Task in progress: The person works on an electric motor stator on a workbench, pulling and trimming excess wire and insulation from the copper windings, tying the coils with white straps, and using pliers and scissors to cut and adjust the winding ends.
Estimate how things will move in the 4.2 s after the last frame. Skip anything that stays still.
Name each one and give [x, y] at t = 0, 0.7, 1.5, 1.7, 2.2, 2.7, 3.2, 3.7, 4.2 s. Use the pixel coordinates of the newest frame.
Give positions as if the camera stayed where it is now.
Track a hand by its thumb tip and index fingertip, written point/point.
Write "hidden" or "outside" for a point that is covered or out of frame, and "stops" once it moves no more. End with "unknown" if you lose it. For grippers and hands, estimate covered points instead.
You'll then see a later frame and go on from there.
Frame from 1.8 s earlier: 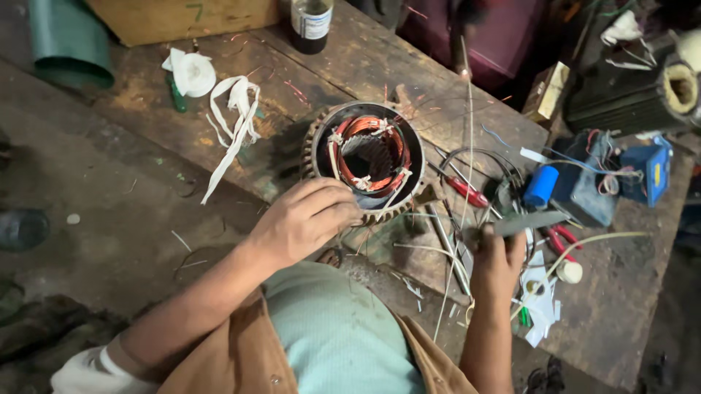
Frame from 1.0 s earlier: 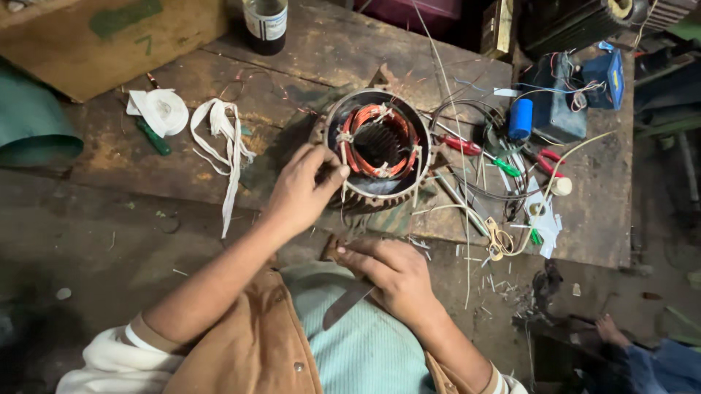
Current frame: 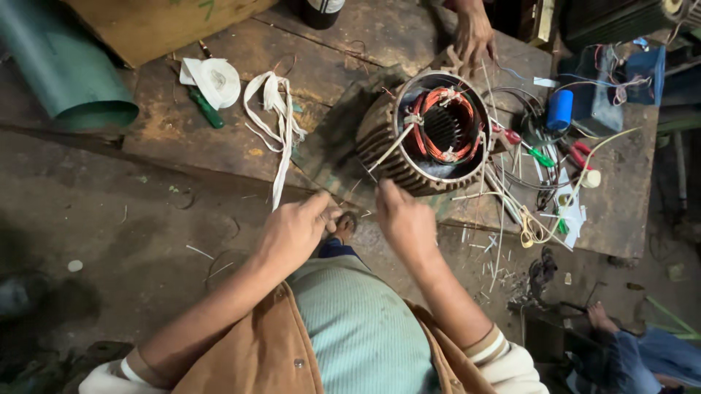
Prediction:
knife with dark blade: [372, 178] [351, 211] [349, 201] [356, 214] [378, 173] hidden hidden hidden hidden
left hand: [336, 209]/[329, 210] [357, 220]/[355, 225] [324, 216]/[329, 203] [333, 215]/[333, 206] [319, 216]/[331, 199] [325, 217]/[327, 207] [322, 208]/[335, 194] [316, 217]/[332, 199] [327, 215]/[336, 200]
right hand: [376, 204]/[381, 202] [369, 226]/[373, 220] [369, 222]/[372, 213] [370, 217]/[375, 212] [372, 208]/[378, 201] [368, 217]/[373, 206] [373, 213]/[379, 190] [373, 208]/[376, 198] [375, 214]/[375, 197]

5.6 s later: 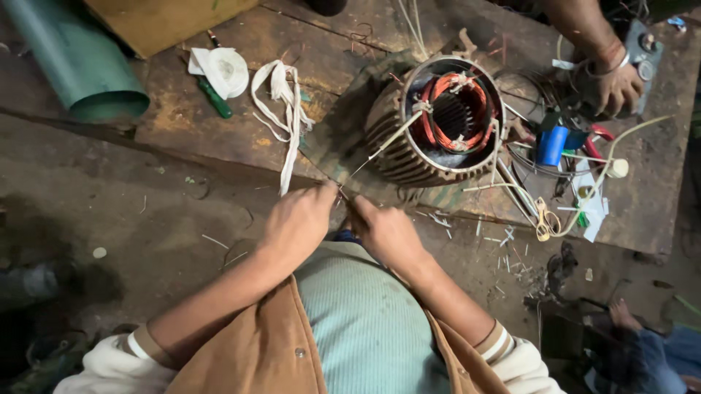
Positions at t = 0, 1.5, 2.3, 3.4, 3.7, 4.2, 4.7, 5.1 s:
knife with dark blade: [345, 196] hidden hidden hidden hidden hidden [363, 197] [366, 192]
white-sleeved copper lead wire: [387, 143] [399, 140] [404, 149] [400, 141] [400, 144] [401, 143] [398, 142] [404, 141]
left hand: [330, 197]/[327, 188] [352, 197]/[354, 196] [351, 221]/[357, 198] [350, 223]/[353, 196] [359, 201]/[356, 197] [344, 213]/[354, 194] [345, 206]/[347, 197] [336, 211]/[354, 193]
right hand: [366, 212]/[366, 194] [393, 197]/[394, 190] [382, 205]/[382, 190] [380, 202]/[380, 188] [393, 197]/[395, 187] [385, 197]/[385, 185] [384, 202]/[379, 187] [384, 199]/[390, 193]

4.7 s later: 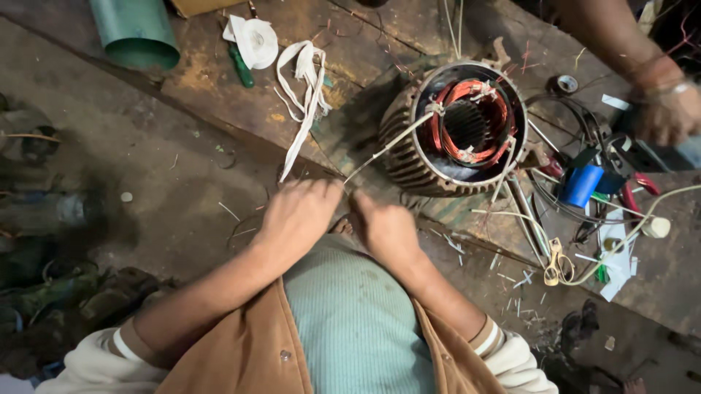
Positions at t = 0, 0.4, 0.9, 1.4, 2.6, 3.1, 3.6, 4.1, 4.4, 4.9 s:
knife with dark blade: [350, 193] [347, 185] [348, 201] [391, 159] [427, 190] [384, 193] [391, 179] [399, 165] [377, 166] [379, 165]
white-sleeved copper lead wire: [394, 141] [396, 139] [398, 142] [393, 134] [417, 137] [403, 144] [394, 143] stops
left hand: [325, 196]/[330, 187] [309, 196]/[332, 182] [317, 203]/[334, 187] [329, 183]/[339, 178] [387, 188]/[405, 167] [341, 203]/[357, 190] [318, 215]/[328, 201] [338, 206]/[342, 198] [306, 206]/[323, 185] [310, 204]/[317, 193]
right hand: [370, 203]/[369, 186] [365, 197]/[372, 192] [363, 204]/[368, 189] [390, 194]/[398, 181] [419, 209]/[418, 211] [385, 200]/[394, 194] [374, 206]/[379, 197] [385, 200]/[392, 199] [368, 192]/[377, 189] [372, 199]/[373, 195]

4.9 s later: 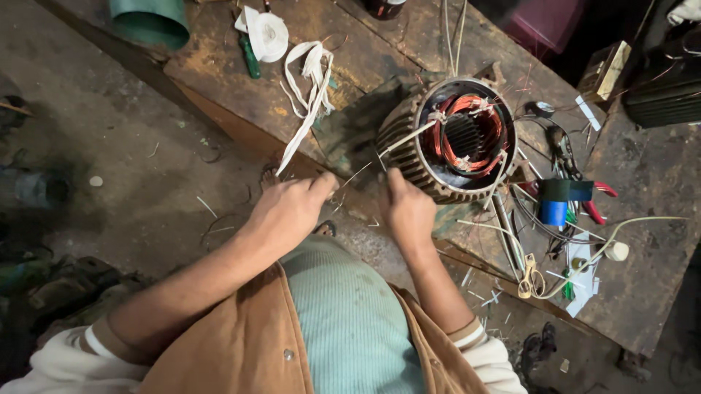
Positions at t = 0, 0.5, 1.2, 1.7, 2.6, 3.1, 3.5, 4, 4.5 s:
knife with dark blade: [383, 165] [369, 177] [350, 193] [350, 193] [351, 194] [356, 194] hidden hidden hidden
left hand: [317, 195]/[324, 185] [338, 195]/[335, 192] [313, 203]/[331, 183] [315, 202]/[335, 183] [314, 197]/[338, 180] [316, 200]/[333, 183] [332, 209]/[341, 199] [313, 198]/[332, 184] [318, 201]/[333, 183]

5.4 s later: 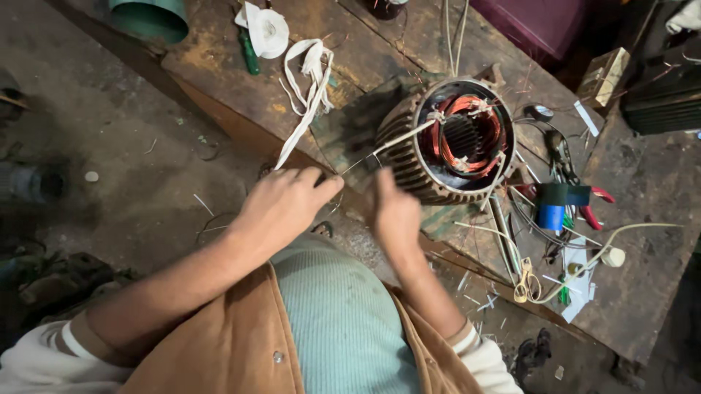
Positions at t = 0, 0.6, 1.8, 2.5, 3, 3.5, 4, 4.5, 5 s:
knife with dark blade: hidden [412, 151] [346, 192] hidden hidden [347, 202] [381, 159] [367, 183] [354, 206]
left hand: [310, 195]/[331, 180] [326, 176]/[334, 165] [327, 193]/[328, 184] [306, 195]/[332, 177] [306, 192]/[324, 175] [324, 195]/[327, 184] [313, 190]/[332, 181] [316, 189]/[327, 180] [327, 194]/[330, 178]
right hand: [365, 191]/[374, 186] [397, 185]/[402, 177] [356, 207]/[360, 192] [367, 198]/[371, 185] [359, 204]/[365, 191] [354, 211]/[359, 198] [368, 190]/[378, 185] [360, 198]/[366, 186] [363, 215]/[369, 206]

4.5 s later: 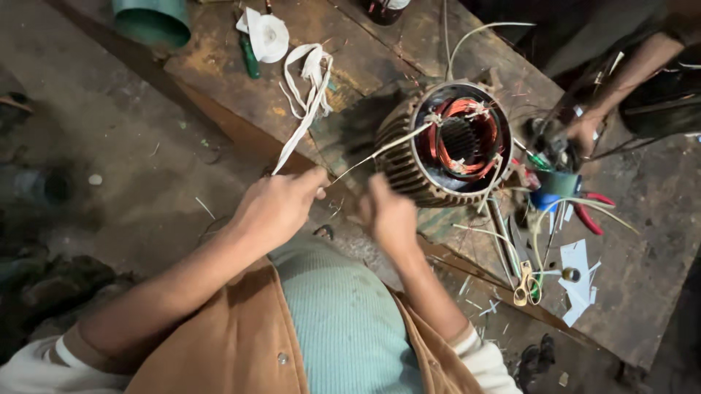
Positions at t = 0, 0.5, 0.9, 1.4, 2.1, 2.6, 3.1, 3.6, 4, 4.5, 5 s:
knife with dark blade: [363, 185] [350, 208] [416, 190] [386, 192] [358, 195] [339, 197] [340, 213] [568, 252] [562, 226] [554, 168] [520, 215]
white-sleeved copper lead wire: [393, 143] [391, 148] [392, 141] [391, 149] [389, 150] [389, 151] [386, 148] [383, 149] [374, 145] stops
left hand: [312, 191]/[323, 181] [323, 196]/[326, 180] [395, 170]/[376, 157] [347, 181]/[346, 192] [329, 189]/[329, 195] [317, 223]/[326, 202] [324, 216]/[318, 215] [365, 243]/[375, 223] [395, 203]/[388, 173] [438, 140]/[402, 88] [490, 34]/[491, 27]
right hand: [356, 200]/[362, 188] [360, 216]/[365, 208] [408, 204]/[412, 209] [378, 199]/[386, 193] [352, 200]/[360, 192] [351, 210]/[362, 196] [355, 217]/[354, 201] [551, 254]/[546, 247] [548, 213]/[533, 204] [535, 161]/[523, 152] [509, 201]/[501, 188]

